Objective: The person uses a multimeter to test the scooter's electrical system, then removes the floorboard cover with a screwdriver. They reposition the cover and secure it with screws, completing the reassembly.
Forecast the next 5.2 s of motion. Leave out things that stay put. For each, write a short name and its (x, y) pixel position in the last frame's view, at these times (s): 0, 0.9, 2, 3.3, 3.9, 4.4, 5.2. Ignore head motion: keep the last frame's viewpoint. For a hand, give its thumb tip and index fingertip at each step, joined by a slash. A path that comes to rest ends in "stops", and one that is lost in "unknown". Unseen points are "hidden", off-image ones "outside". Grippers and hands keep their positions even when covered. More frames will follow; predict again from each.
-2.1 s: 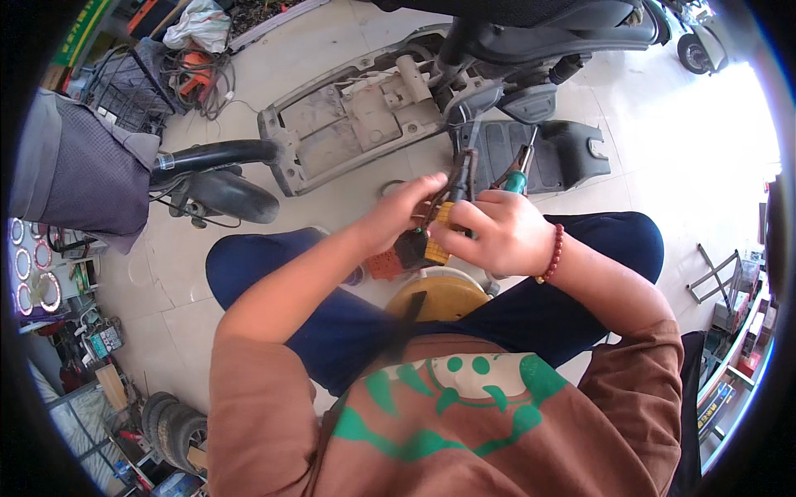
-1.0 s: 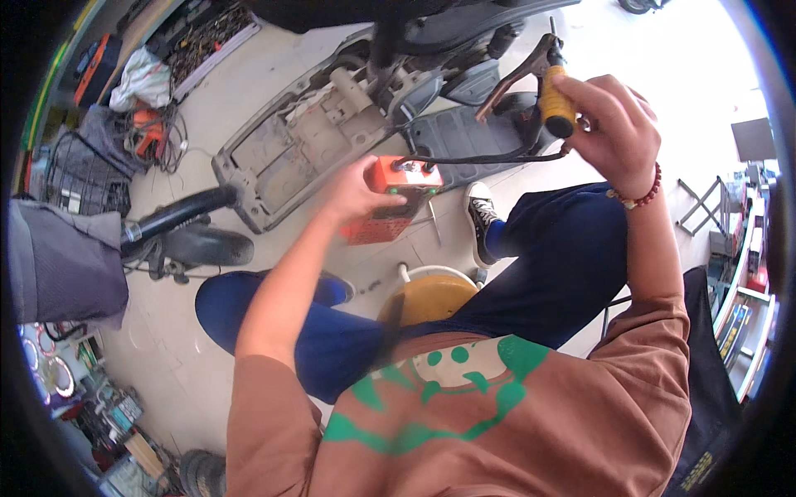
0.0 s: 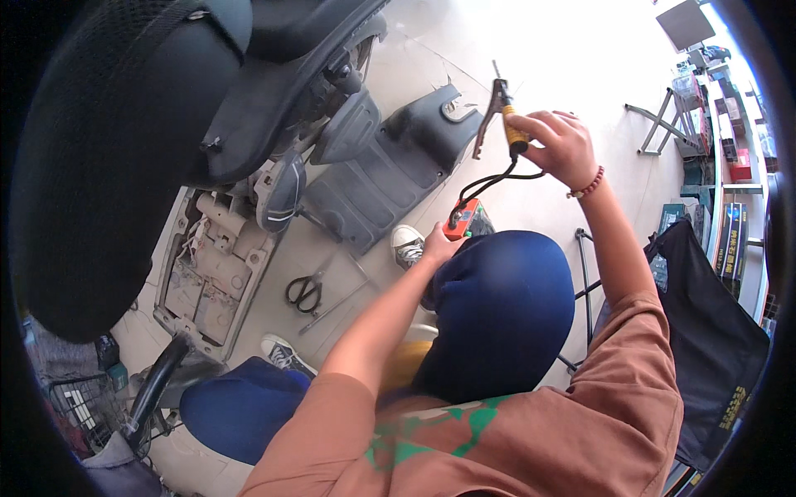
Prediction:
yellow-handled screwdriver: (511, 119) (445, 187) (395, 251) (370, 260) (385, 228) (412, 207) (428, 228)
green-handled screwdriver: hidden (506, 171) (412, 167) (412, 167) (424, 192) (416, 217) (434, 229)
black tester clamp with copper jaws: (490, 112) (423, 174) (383, 214) (425, 224) (413, 217) stops
black tester clamp with copper jaws: hidden (511, 163) (389, 171) (389, 171) (402, 187) (426, 182) (466, 200)
left hand: (471, 238)/(444, 224) (421, 215)/(430, 224) (392, 230)/(401, 229) (376, 251)/(376, 254) (399, 225)/(402, 231) (434, 226)/(417, 210) (441, 243)/(430, 220)
right hand: (518, 139)/(510, 120) (460, 205)/(451, 196) (399, 232)/(404, 218) (424, 209)/(446, 200) (448, 203)/(447, 199) (451, 230)/(452, 217) (459, 215)/(472, 210)

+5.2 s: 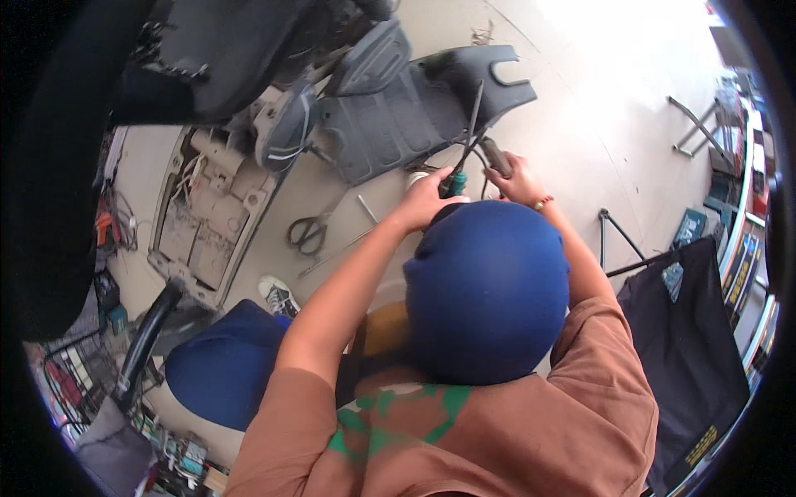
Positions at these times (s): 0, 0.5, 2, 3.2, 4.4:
yellow-handled screwdriver: (450, 181) (356, 211) (296, 302) (334, 351) (243, 491)
green-handled screwdriver: (458, 184) (364, 210) (307, 297) (336, 366) (248, 494)
gray scooter floorboard cover: (410, 118) (410, 118) (410, 118) (469, 142) (271, 328)
black tester clamp with copper jaws: (427, 169) (427, 169) (522, 156) hidden hidden
black tester clamp with copper jaws: (495, 157) (569, 151) (571, 135) (571, 135) hidden
left hand: (464, 200)/(453, 172) (369, 221)/(361, 206) (321, 312)/(313, 292) (347, 365)/(336, 352) (257, 475)/(251, 481)
right hand: (485, 172)/(500, 169) (559, 166)/(580, 159) (545, 166)/(554, 160) (566, 85)/(569, 94) (284, 189)/(315, 201)

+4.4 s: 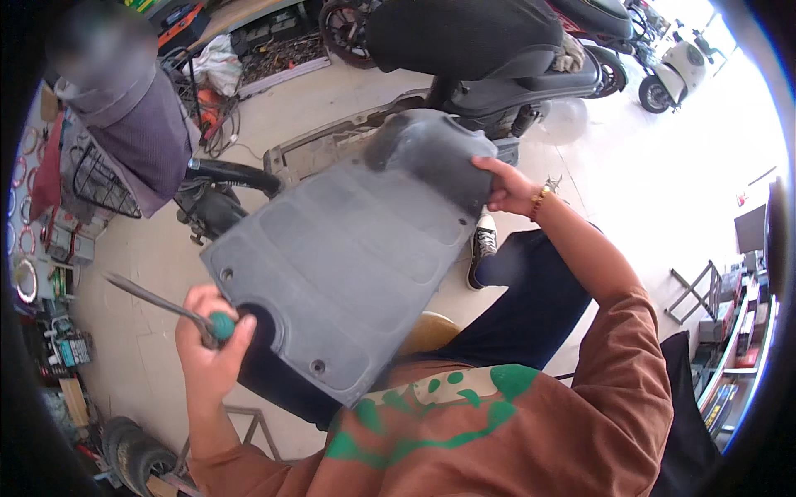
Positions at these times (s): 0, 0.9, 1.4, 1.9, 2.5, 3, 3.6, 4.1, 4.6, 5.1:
yellow-handled screwdriver: (204, 328) (219, 257) (254, 254) (245, 250) (274, 203) (285, 190) hidden hidden hidden hidden
green-handled screwdriver: (220, 327) (224, 262) (258, 262) (253, 258) (278, 207) (287, 193) (279, 220) (296, 209) (299, 217) (297, 218)
gray scooter floorboard cover: (354, 248) (330, 186) (342, 189) (330, 181) (350, 158) (367, 152) stops
left hand: (250, 322)/(231, 324) (239, 261)/(227, 255) (270, 264)/(253, 253) (268, 258)/(252, 241) (278, 212)/(272, 196) (288, 201)/(282, 186) (286, 228)/(280, 226) (306, 211)/(300, 212) (307, 220)/(292, 214) (303, 225)/(285, 217)
right hand: (475, 156)/(474, 176) (403, 140)/(411, 156) (411, 149)/(418, 160) (426, 142)/(427, 154) (438, 139)/(440, 152) (424, 143)/(435, 152) (430, 141)/(436, 142) (426, 144)/(437, 142) (431, 145)/(439, 146) (419, 154)/(441, 161)

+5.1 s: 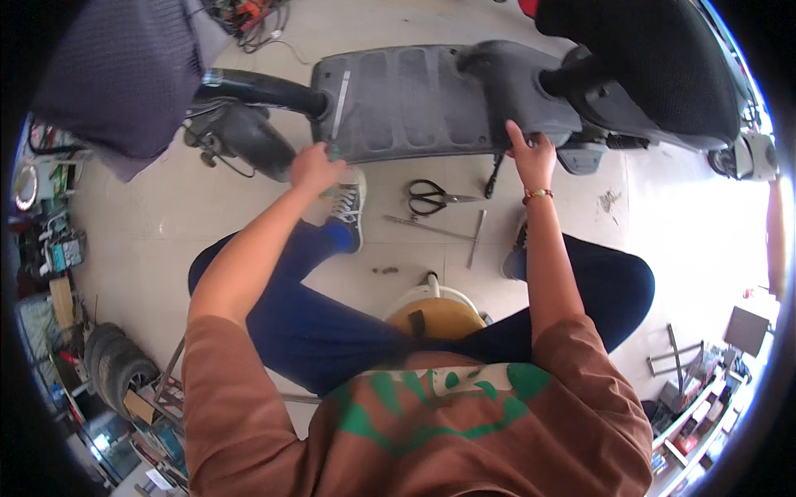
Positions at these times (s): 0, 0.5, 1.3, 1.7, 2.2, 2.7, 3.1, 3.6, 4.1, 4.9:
yellow-handled screwdriver: hidden hidden hidden (414, 211) (407, 195) (375, 177) (355, 165) (341, 178) (338, 166) (330, 174)
green-handled screwdriver: (333, 153) (325, 151) (358, 170) (419, 221) (415, 206) (385, 195) (373, 174) (363, 170) (358, 164) (357, 156)
gray scooter floorboard cover: (438, 99) (435, 100) (427, 101) (420, 100) (426, 102) (427, 93) (429, 104) stops
left hand: (340, 163)/(319, 147) (337, 156)/(318, 144) (367, 178)/(351, 169) (437, 225)/(431, 225) (437, 205)/(430, 210) (409, 193)/(403, 198) (395, 167)/(388, 177) (386, 162)/(379, 165) (380, 153)/(375, 163) (379, 142)/(370, 151)
right hand: (504, 123)/(521, 137) (516, 124)/(523, 136) (504, 106)/(503, 110) (381, 146)/(379, 112) (333, 146)/(338, 103) (376, 63)/(395, 79) (420, 48)/(424, 68) (462, 115)/(461, 135) (380, 106)/(393, 124) (438, 213)/(442, 216)

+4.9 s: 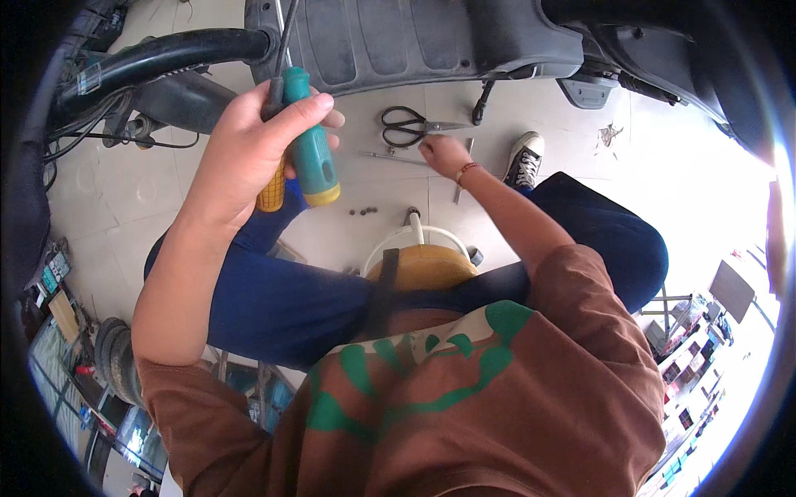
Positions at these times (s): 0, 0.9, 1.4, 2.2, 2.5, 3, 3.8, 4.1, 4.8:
yellow-handled screwdriver: (274, 137) (277, 128) (321, 156) (359, 196) (349, 161) (347, 156) (362, 115) (362, 115) hidden
green-handled screwdriver: (303, 112) (308, 93) (343, 102) (368, 202) hidden hidden (364, 164) stops
left hand: (330, 94)/(321, 101) (327, 109)/(321, 114) (366, 155)/(358, 158) (349, 211)/(349, 198) (361, 167)/(363, 154) (367, 158)/(364, 151) (388, 156)/(387, 155) (404, 142)/(412, 152) (393, 126)/(406, 127)
right hand: (421, 144)/(426, 146) (396, 163)/(384, 153) (405, 157)/(401, 152) (431, 154)/(433, 137) (428, 158)/(428, 138) (437, 157)/(440, 149) (449, 159)/(447, 152) (427, 156)/(432, 148) (480, 98)/(475, 91)

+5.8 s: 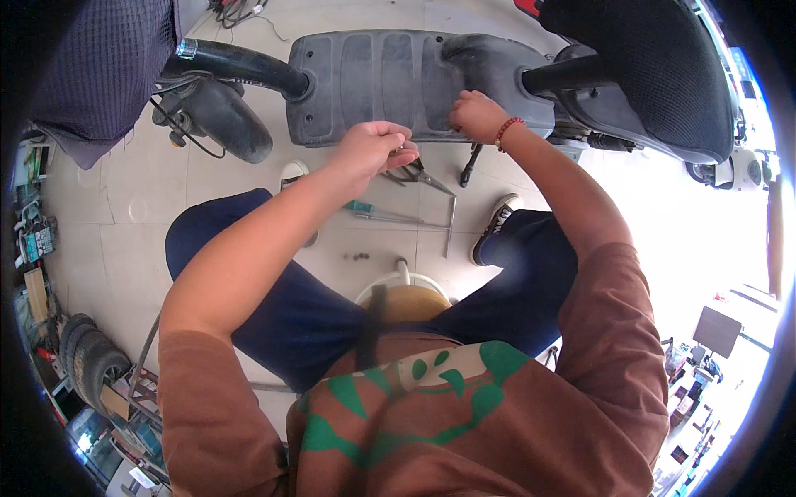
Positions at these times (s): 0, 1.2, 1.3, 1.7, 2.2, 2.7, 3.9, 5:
small metal screw: hidden hidden hidden hidden hidden (466, 106) (442, 40) (442, 44)
left hand: (403, 134)/(409, 136) (400, 146)/(408, 148) (400, 147)/(408, 149) (398, 148)/(406, 149) (396, 147)/(408, 140) (398, 147)/(406, 142) (428, 130)/(432, 128) (438, 145)/(442, 141)
right hand: (463, 126)/(463, 124) (464, 124)/(464, 122) (464, 124)/(464, 122) (462, 124)/(463, 122) (464, 125)/(466, 121) (466, 113)/(463, 107) (449, 39)/(446, 36) (445, 42)/(446, 41)

